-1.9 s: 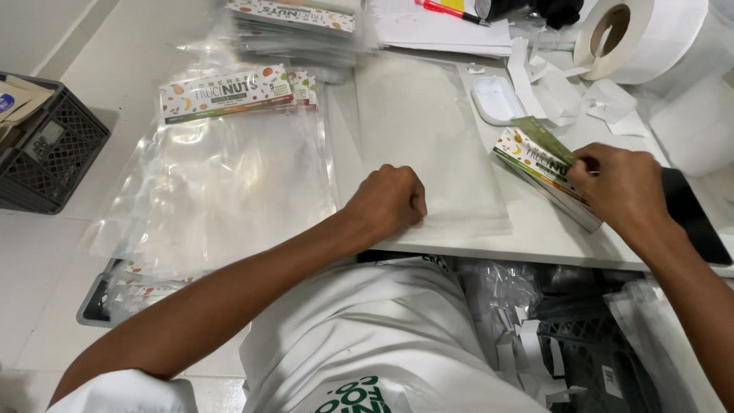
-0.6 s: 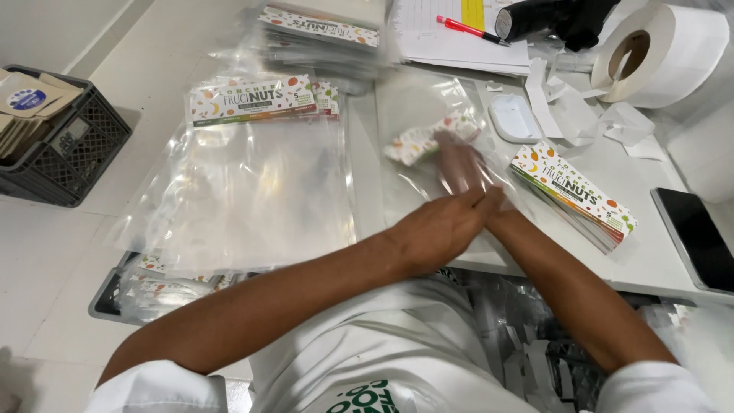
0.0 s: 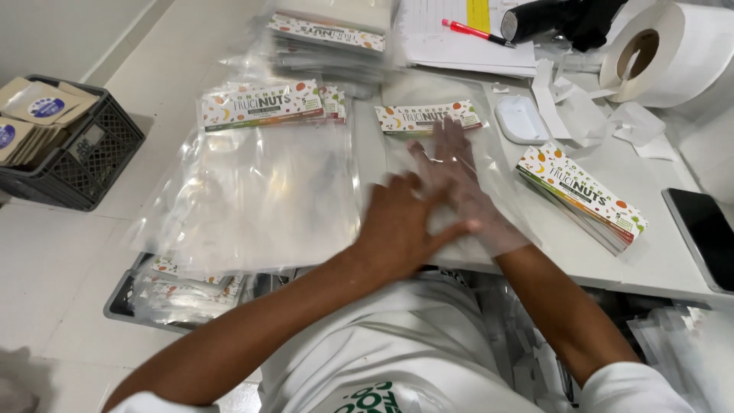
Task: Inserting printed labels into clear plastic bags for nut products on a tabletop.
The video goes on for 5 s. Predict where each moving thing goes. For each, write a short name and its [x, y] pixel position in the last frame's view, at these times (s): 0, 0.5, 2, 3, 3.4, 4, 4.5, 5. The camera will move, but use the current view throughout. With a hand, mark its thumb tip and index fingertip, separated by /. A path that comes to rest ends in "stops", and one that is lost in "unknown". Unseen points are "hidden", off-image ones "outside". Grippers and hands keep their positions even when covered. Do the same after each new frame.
printed FruciNuts label: [428, 117] [269, 80] [272, 95] [272, 95] [272, 95] [272, 95] hidden hidden
clear plastic bag: [445, 172] [274, 161] [275, 168] [275, 168] [275, 168] [275, 168] hidden hidden
printed FruciNuts label: [583, 193] [583, 193] [481, 250] [434, 129] [432, 122] [370, 91] [288, 109] [267, 97]
clear plastic bag: hidden [445, 154] [446, 155] [452, 170] [451, 170] [375, 172] [285, 178] hidden
left hand: [475, 223]/[452, 187] [258, 182]/[237, 116] [450, 222]/[453, 196] [474, 229]/[503, 208] [475, 236]/[509, 213] [378, 164]/[334, 106] [297, 184]/[264, 114] [403, 227]/[413, 233]
right hand: [407, 149]/[434, 121] [465, 234]/[462, 210] [480, 275]/[465, 242] [454, 153]/[450, 125] [436, 142]/[454, 128] [390, 208]/[397, 157] [577, 206]/[585, 207] [581, 198]/[585, 192]

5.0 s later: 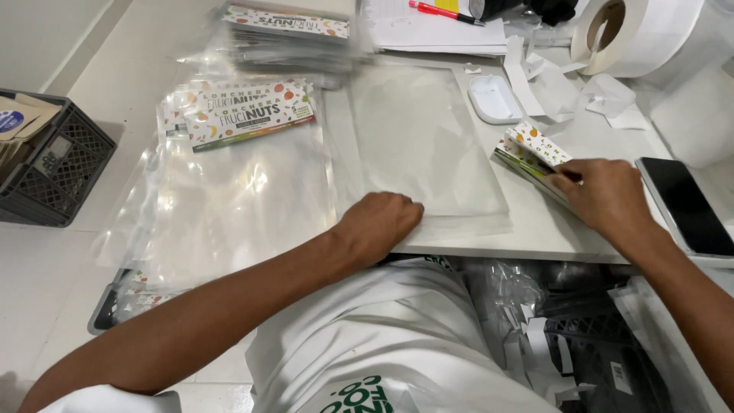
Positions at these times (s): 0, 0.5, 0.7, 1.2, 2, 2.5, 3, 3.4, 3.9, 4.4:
printed FruciNuts label: [550, 155] [450, 243] [445, 197] [399, 112] [289, 82] [247, 101] stops
clear plastic bag: [424, 147] [418, 150] [415, 149] [420, 158] [290, 176] [246, 176] stops
printed FruciNuts label: hidden [544, 168] [544, 168] [544, 168] [544, 168] [544, 168] [552, 173] [453, 191] [408, 115] [399, 107]
left hand: [382, 220]/[392, 227] [423, 213]/[411, 204] [436, 199]/[445, 185] [460, 214]/[481, 188] [294, 174]/[261, 105] [357, 197]/[353, 161] [416, 226]/[408, 214] [435, 201]/[444, 187] [453, 210]/[479, 184] [449, 215]/[474, 195]
right hand: [556, 178]/[560, 171] [466, 246]/[444, 228] [467, 208]/[439, 197] [393, 128]/[398, 116] [373, 219]/[371, 189] [573, 189]/[570, 194] [553, 190]/[552, 168] [464, 213]/[441, 197] [407, 138]/[401, 120] [396, 121]/[406, 102]

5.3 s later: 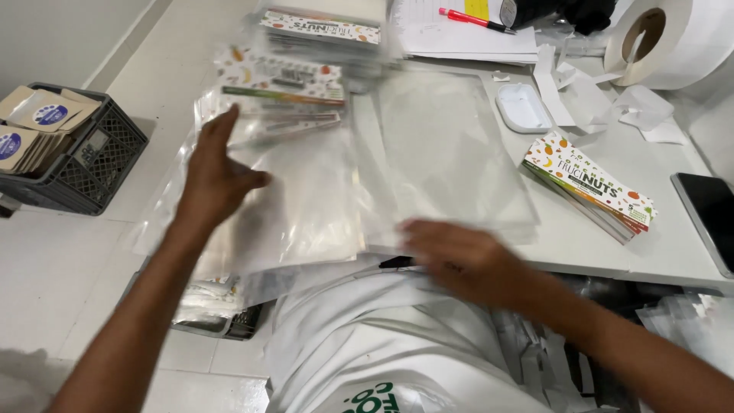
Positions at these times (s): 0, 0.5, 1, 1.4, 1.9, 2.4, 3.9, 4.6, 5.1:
printed FruciNuts label: [281, 78] [269, 102] [269, 102] [269, 102] [269, 102] [269, 102] hidden hidden hidden
clear plastic bag: [287, 166] [269, 176] [269, 176] [269, 176] [269, 176] [269, 176] hidden hidden hidden
printed FruciNuts label: [591, 181] [591, 181] [570, 223] [472, 228] [435, 120] [430, 114] [266, 104] stops
clear plastic bag: [453, 151] [453, 151] [443, 153] [440, 149] [448, 159] [446, 168] [263, 180] stops
printed FruciNuts label: hidden hidden [580, 176] [580, 176] [580, 176] [580, 176] [584, 177] [453, 152] [425, 114]
left hand: [269, 184]/[238, 112] [406, 226]/[393, 193] [432, 225]/[435, 223] [455, 212]/[454, 200] [486, 216]/[508, 195] [487, 229]/[480, 198] [435, 234]/[430, 222] [474, 204]/[492, 185] [472, 217]/[496, 190]
right hand: [425, 256]/[406, 236] [597, 203]/[595, 211] [571, 233]/[548, 197] [486, 241]/[467, 223] [446, 152]/[441, 131] [413, 141]/[440, 118] [594, 185]/[569, 170] [463, 171]/[456, 159] [406, 143]/[425, 120]

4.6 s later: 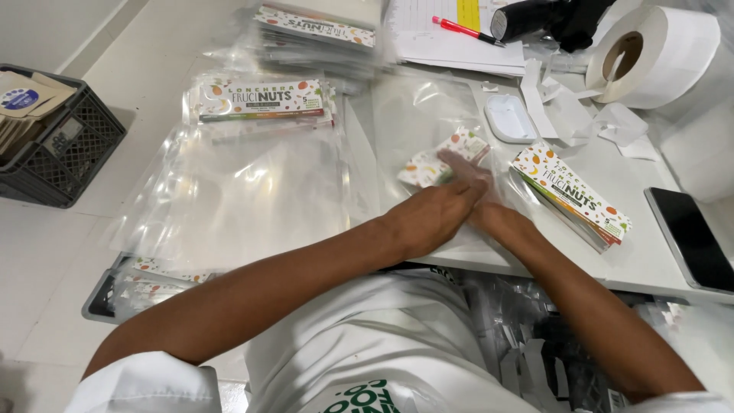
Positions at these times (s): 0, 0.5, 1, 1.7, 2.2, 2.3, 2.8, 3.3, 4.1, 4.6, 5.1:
printed FruciNuts label: [445, 158] [417, 120] [365, 100] [255, 96] [255, 96] [255, 96] [255, 96] [255, 96] hidden hidden hidden
clear plastic bag: [438, 158] [437, 171] [373, 181] [261, 173] [261, 173] [261, 173] [261, 173] [261, 173] hidden hidden hidden
printed FruciNuts label: [571, 192] [571, 192] [571, 192] [571, 192] [574, 178] [544, 255] [460, 170] [420, 124] [280, 84] [253, 97] [253, 97]
clear plastic bag: hidden hidden [451, 163] [451, 163] [446, 160] [441, 159] [436, 157] [443, 176] [287, 173] [259, 176] [259, 176]
left hand: [465, 209]/[482, 192] [463, 222]/[486, 197] [372, 174]/[332, 122] [385, 209]/[376, 164] [429, 238]/[425, 228] [441, 236]/[419, 221] [456, 215]/[471, 197] [473, 227]/[496, 206] [269, 169]/[243, 102] [409, 228]/[401, 178] [421, 224]/[428, 221]
right hand: [453, 177]/[446, 165] [398, 147]/[417, 125] [375, 196]/[382, 151] [580, 207]/[576, 218] [579, 206]/[563, 184] [556, 247]/[510, 229] [473, 211]/[461, 205] [427, 139]/[407, 142] [427, 227]/[415, 217] [579, 211]/[576, 217] [587, 203]/[580, 183]

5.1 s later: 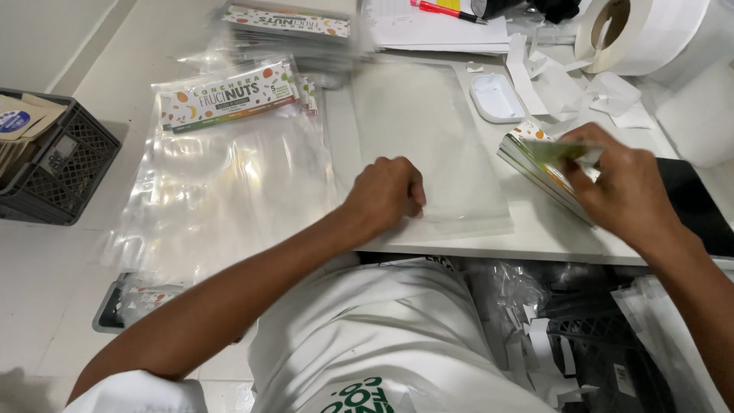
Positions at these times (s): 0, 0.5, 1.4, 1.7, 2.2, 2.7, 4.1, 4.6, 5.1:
printed FruciNuts label: [560, 151] [480, 260] [389, 121] [390, 106] [396, 106] [349, 87] [226, 98] stops
clear plastic bag: [424, 143] [417, 142] [423, 158] [423, 157] [420, 157] [366, 162] [239, 177] stops
printed FruciNuts label: [537, 147] [537, 147] [537, 147] [537, 147] [537, 147] [537, 147] [455, 249] [407, 119] [401, 106]
clear plastic bag: hidden hidden hidden hidden hidden [445, 150] [414, 140] [418, 142] [426, 160]
left hand: [411, 212]/[418, 208] [427, 201]/[415, 196] [455, 210]/[480, 184] [455, 216]/[487, 190] [459, 222]/[487, 193] [365, 177]/[319, 121] [427, 206]/[414, 198] [467, 201]/[487, 184] [473, 215]/[456, 170]
right hand: [579, 177]/[570, 157] [466, 279]/[457, 241] [393, 131]/[388, 109] [408, 124]/[409, 112] [420, 135]/[432, 115] [359, 173]/[370, 123] [455, 251]/[443, 227] [424, 157]/[433, 153] [391, 136]/[416, 110]

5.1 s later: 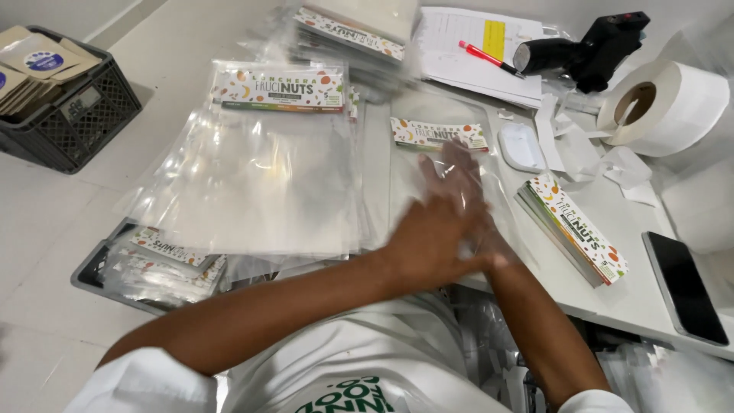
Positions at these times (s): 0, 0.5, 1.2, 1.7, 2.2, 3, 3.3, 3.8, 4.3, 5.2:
printed FruciNuts label: [439, 134] [300, 68] [279, 79] [279, 79] [279, 79] [279, 79] [279, 79] hidden hidden hidden
clear plastic bag: [450, 189] [290, 161] [274, 160] [274, 160] [274, 160] [274, 160] [274, 160] hidden hidden hidden
printed FruciNuts label: [576, 227] [576, 227] [565, 206] [496, 287] [450, 181] [437, 128] [349, 82] [279, 95] stops
clear plastic bag: hidden [455, 170] [457, 174] [453, 179] [449, 176] [447, 193] [343, 172] [274, 171] stops
printed FruciNuts label: hidden hidden hidden [614, 229] [614, 229] [614, 229] [614, 229] [614, 229] [626, 213] [514, 233]
left hand: [491, 250]/[480, 205] [287, 165]/[263, 95] [419, 251]/[412, 250] [437, 238]/[430, 227] [477, 228]/[495, 214] [468, 237]/[444, 186] [350, 174]/[318, 102] [350, 200]/[341, 148] [427, 263]/[430, 257] [463, 246]/[479, 233]
right hand: [419, 160]/[446, 142] [454, 277]/[442, 259] [567, 234]/[568, 234] [497, 280]/[470, 266] [451, 216]/[456, 209] [413, 157]/[445, 138] [398, 256]/[400, 208] [582, 248]/[576, 249] [591, 234]/[605, 225] [492, 255]/[469, 242]

